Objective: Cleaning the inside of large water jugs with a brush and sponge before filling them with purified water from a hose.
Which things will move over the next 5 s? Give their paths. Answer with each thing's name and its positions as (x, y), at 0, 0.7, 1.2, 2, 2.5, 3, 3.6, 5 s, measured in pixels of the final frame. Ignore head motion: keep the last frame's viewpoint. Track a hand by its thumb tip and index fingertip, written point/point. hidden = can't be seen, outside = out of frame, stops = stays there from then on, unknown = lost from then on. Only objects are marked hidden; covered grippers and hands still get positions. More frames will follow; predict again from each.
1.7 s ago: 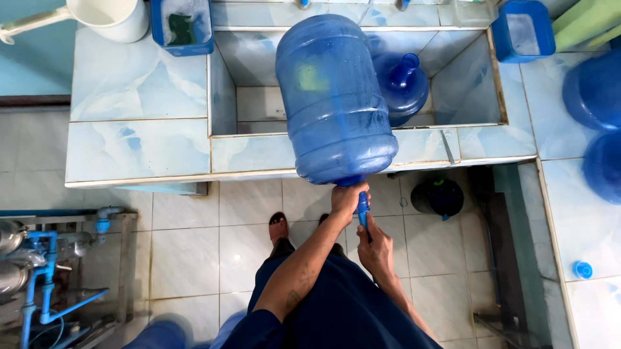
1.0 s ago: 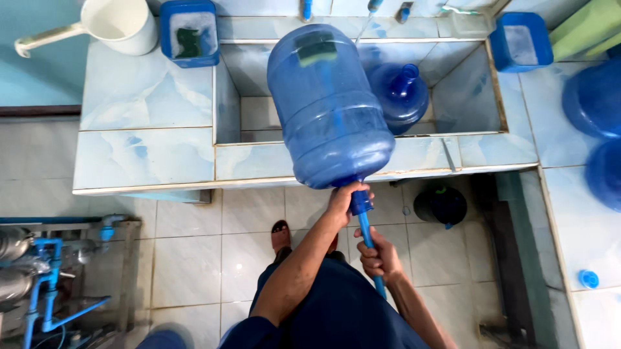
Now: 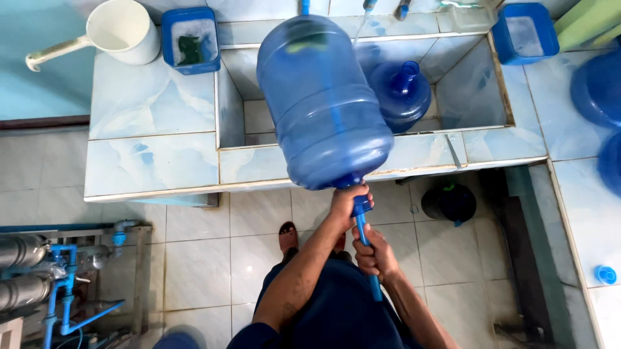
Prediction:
large blue water jug: (323, 104) (322, 111) (331, 102) (346, 110) (342, 109) (325, 110) (328, 117) (316, 119)
blue hooked cleaning rod: (352, 186) (349, 191) (358, 188) (366, 223) (365, 224) (368, 237) (363, 230) (373, 250)
yellow and green sponge: (307, 37) (303, 51) (335, 31) (310, 96) (307, 97) (304, 122) (295, 106) (303, 141)
left hand: (369, 190)/(368, 187) (370, 196)/(365, 198) (374, 192)/(370, 189) (371, 200)/(368, 200) (372, 198)/(369, 205) (370, 196)/(367, 198) (371, 201)/(370, 195) (373, 191)/(366, 198)
right hand: (367, 223)/(356, 234) (362, 227)/(354, 241) (370, 226)/(361, 241) (368, 244)/(372, 232) (367, 246)/(369, 233) (374, 263)/(376, 249) (367, 253)/(371, 241) (381, 280)/(382, 271)

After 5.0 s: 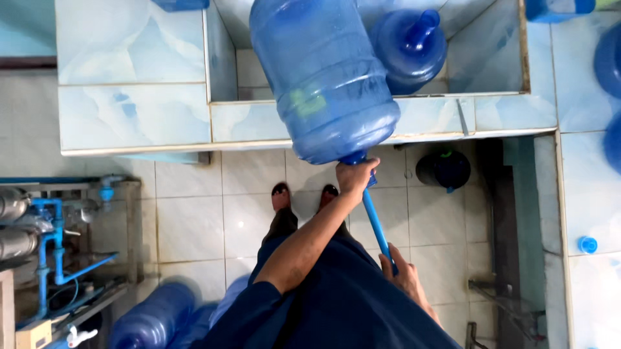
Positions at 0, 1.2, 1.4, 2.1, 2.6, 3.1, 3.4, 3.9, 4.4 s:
large blue water jug: (322, 76) (342, 76) (344, 77) (336, 81) (338, 80) (337, 78) (344, 75) (338, 62) (336, 63)
blue hooked cleaning rod: (374, 219) (383, 222) (383, 212) (384, 220) (387, 199) (391, 189) (385, 194) (377, 187) (371, 190)
yellow and green sponge: (307, 101) (322, 102) (323, 84) (321, 111) (326, 104) (317, 110) (350, 67) (358, 53) (320, 63)
left hand: (378, 159)/(371, 166) (391, 155)/(384, 160) (392, 163)/(389, 165) (389, 157)/(383, 161) (392, 157)/(385, 164) (392, 159)/(387, 165) (390, 160)/(385, 165) (384, 154)/(378, 158) (378, 152)/(373, 153)
right hand: (380, 249)/(381, 239) (386, 252)/(388, 244) (384, 237)/(386, 231) (389, 263)/(393, 252) (384, 206)/(385, 195) (389, 200)/(393, 188) (382, 201)/(378, 207) (371, 205)/(370, 203) (364, 206)/(364, 206)

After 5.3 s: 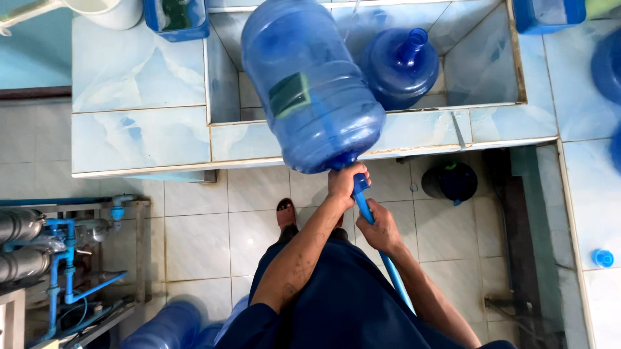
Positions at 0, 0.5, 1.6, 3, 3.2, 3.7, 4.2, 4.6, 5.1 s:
large blue water jug: (311, 85) (319, 83) (325, 80) (317, 81) (320, 79) (320, 78) (313, 82) (309, 78) (317, 70)
yellow and green sponge: (289, 95) (305, 87) (324, 92) (309, 100) (346, 91) (348, 93) (342, 96) (335, 91) (315, 92)
left hand: (368, 167)/(362, 164) (371, 160)/(363, 162) (364, 166)/(360, 162) (371, 159)/(366, 162) (365, 153)/(360, 152) (361, 148)/(360, 147) (362, 153)/(359, 155) (361, 145)/(357, 148) (360, 138)/(353, 144)
right hand: (359, 219)/(359, 218) (362, 208)/(361, 224) (357, 220)/(366, 235) (363, 221)/(370, 236) (363, 229)/(373, 242) (361, 230)/(369, 243) (363, 221)/(364, 233) (370, 202)/(364, 215) (361, 205)/(363, 219)

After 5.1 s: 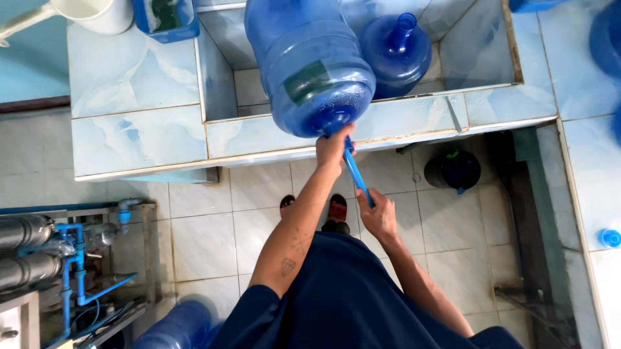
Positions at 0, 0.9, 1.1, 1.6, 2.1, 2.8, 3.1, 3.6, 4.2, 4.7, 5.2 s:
large blue water jug: (309, 60) (306, 62) (307, 62) (312, 63) (309, 63) (289, 58) (283, 60) (275, 62) (290, 62) (297, 73) (317, 58)
blue hooked cleaning rod: (365, 192) (367, 191) (361, 191) (366, 194) (363, 195) (366, 191) (361, 191) (359, 195) (378, 194) (416, 176) (390, 144)
yellow and green sponge: (308, 82) (305, 86) (336, 76) (335, 79) (317, 91) (298, 93) (293, 90) (300, 89) (333, 88) (343, 96) (332, 55)
left hand: (355, 126)/(349, 132) (359, 129)/(352, 135) (358, 135)/(354, 134) (365, 140)/(355, 141) (356, 136)/(350, 136) (348, 124)/(341, 126) (336, 120)/(331, 122) (333, 125)/(327, 125) (348, 124)/(343, 124) (381, 75)/(374, 83) (328, 38)/(342, 48)
right hand: (359, 192)/(361, 207) (363, 193)/(367, 208) (362, 193)/(361, 211) (363, 197)/(365, 213) (363, 207)/(368, 224) (363, 200)/(376, 213) (358, 199)/(370, 213) (359, 203)/(368, 218) (379, 202)/(386, 221) (422, 200)/(423, 212) (396, 159)/(395, 172)

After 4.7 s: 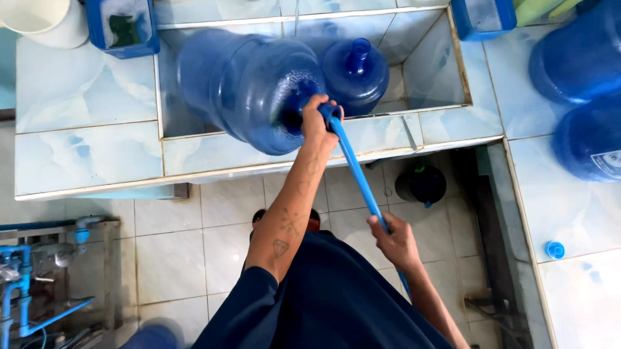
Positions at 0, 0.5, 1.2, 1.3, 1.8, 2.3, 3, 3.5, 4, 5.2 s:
large blue water jug: (254, 90) (276, 78) (261, 107) (259, 104) (254, 99) stops
blue hooked cleaning rod: (366, 192) (342, 162) (312, 131) (310, 129) (325, 87) (293, 31) (295, 2) stops
yellow and green sponge: (294, 114) (284, 76) (249, 80) (248, 80) (227, 70) (216, 109) (227, 34) outside (294, 37) (399, 29)
left hand: (331, 95)/(326, 102) (281, 58)/(295, 67) (241, 75)/(260, 84) (238, 71)/(254, 79) (219, 69)/(232, 66) (213, 108)/(204, 108) outside outside (298, 23)/(291, 28) (416, 22)/(395, 4)
right hand: (372, 216)/(374, 228) (347, 176)/(348, 188) (321, 143)/(327, 154) (322, 141)/(328, 150) (332, 83)/(337, 83) (305, 19)/(307, 24) (277, 15)/(278, 8) (278, 26)/(277, 33) (302, 19)/(303, 12) (400, 32)/(407, 19)

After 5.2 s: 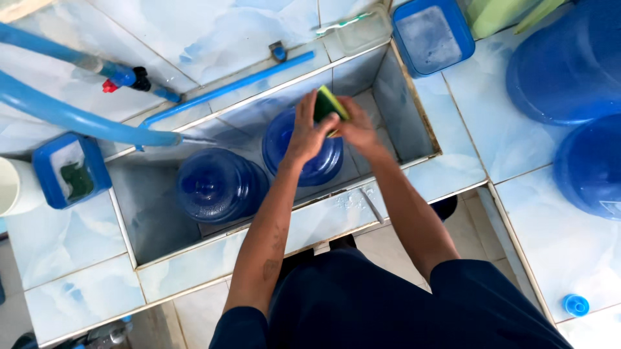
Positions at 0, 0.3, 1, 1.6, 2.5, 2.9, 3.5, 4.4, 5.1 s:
large blue water jug: (219, 185) (219, 185) (221, 188) (179, 206) stops
large blue water jug: (303, 147) (303, 147) (296, 150) (247, 156) (237, 154) (236, 158) (240, 162) (238, 163) (300, 103)
yellow and green sponge: (329, 109) (425, 45) stops
left hand: (335, 117)/(312, 93) (332, 144)/(324, 108) (217, 190)/(202, 178) (176, 205)/(161, 194) (234, 141)/(214, 136) (227, 137)/(208, 134) (231, 137)/(214, 133) (229, 140)/(212, 136) (207, 89)/(182, 89)
right hand: (327, 119)/(333, 98) (422, 55)/(433, 52) (271, 160)/(275, 133) (225, 165)/(234, 142) (310, 196)/(315, 200) (308, 195)/(316, 200) (309, 195)/(315, 199) (310, 198)/(316, 202) (379, 98)/(363, 98)

